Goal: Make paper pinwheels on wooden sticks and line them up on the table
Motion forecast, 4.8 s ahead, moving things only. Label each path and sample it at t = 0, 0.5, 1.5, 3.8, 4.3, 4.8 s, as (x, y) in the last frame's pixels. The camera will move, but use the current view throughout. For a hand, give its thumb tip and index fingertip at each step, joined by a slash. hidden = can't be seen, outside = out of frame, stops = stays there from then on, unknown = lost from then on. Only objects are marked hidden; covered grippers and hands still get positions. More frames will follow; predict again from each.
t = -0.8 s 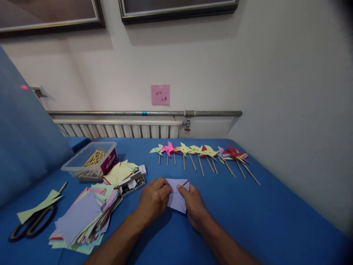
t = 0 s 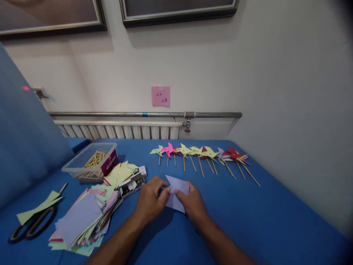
lavender paper pinwheel: (176, 193) (169, 196) (163, 183) (176, 191) (176, 192) (171, 191)
left hand: (167, 187)/(168, 191) (171, 195)/(169, 193) (165, 181)/(160, 184) (167, 190)/(172, 192) (168, 189)/(170, 194) (168, 188)/(165, 189)
right hand: (174, 189)/(175, 184) (170, 194)/(170, 187) (170, 188)/(169, 177) (171, 188)/(168, 186) stops

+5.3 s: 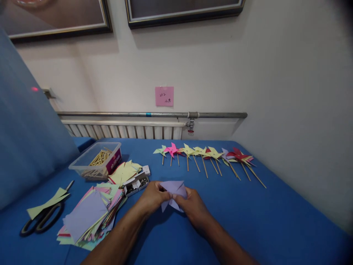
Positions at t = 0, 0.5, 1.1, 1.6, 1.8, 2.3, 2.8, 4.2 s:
lavender paper pinwheel: (173, 194) (169, 185) (175, 182) (177, 183) (177, 184) (178, 190) stops
left hand: (175, 196)/(174, 195) (172, 188)/(171, 187) (177, 185)/(175, 182) (171, 179)/(167, 184) (171, 181)/(167, 185) (167, 183)/(169, 186) (166, 185)/(168, 186) (170, 190)/(176, 192)
right hand: (171, 194)/(168, 192) (178, 184)/(169, 184) (174, 183)/(173, 180) (174, 184)/(174, 181) (174, 185)/(173, 183) (172, 188)/(172, 187) (173, 187)/(173, 188) unknown

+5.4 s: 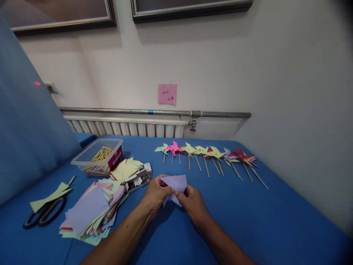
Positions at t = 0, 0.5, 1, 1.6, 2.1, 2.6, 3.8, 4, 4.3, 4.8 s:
lavender paper pinwheel: (174, 188) (171, 197) (170, 199) (175, 186) (176, 187) (180, 187) stops
left hand: (176, 191)/(174, 181) (168, 197)/(172, 186) (166, 202)/(172, 196) (174, 187)/(171, 180) (174, 184)/(171, 179) (169, 182)/(170, 185) (176, 186)/(180, 188) (176, 186)/(180, 188) (177, 185)/(178, 188) (170, 177)/(170, 183)
right hand: (174, 191)/(169, 184) (172, 202)/(168, 201) (171, 202)/(172, 204) (172, 186)/(171, 182) (176, 186)/(175, 185) (177, 185)/(174, 184) unknown

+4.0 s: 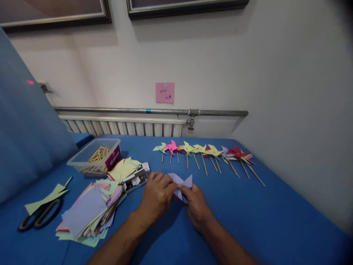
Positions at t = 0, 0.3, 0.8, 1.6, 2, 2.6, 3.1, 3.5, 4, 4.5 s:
left hand: (174, 185)/(178, 187) (175, 184)/(176, 187) (168, 176)/(168, 182) (150, 171)/(152, 175) (139, 176)/(142, 178) (141, 178)/(139, 181) (142, 178)/(140, 179) (140, 172)/(139, 175) (141, 173)/(143, 175) (162, 191)/(163, 198)

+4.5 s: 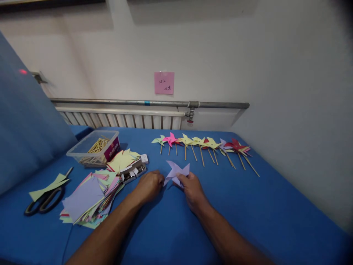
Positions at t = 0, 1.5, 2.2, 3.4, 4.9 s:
left hand: (160, 181)/(161, 187) (167, 172)/(169, 175) (170, 175)/(171, 180) stops

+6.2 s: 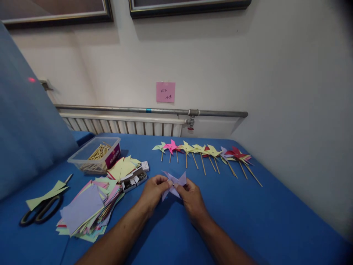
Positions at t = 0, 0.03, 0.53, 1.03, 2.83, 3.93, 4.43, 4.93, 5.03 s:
wooden stick: hidden hidden hidden hidden (124, 149) (169, 183) stops
left hand: (173, 182)/(169, 184) (174, 183)/(169, 184) (173, 185)/(168, 188) (172, 186)/(168, 187) (125, 150)/(127, 151) (169, 184)/(172, 187) (168, 186)/(173, 189) stops

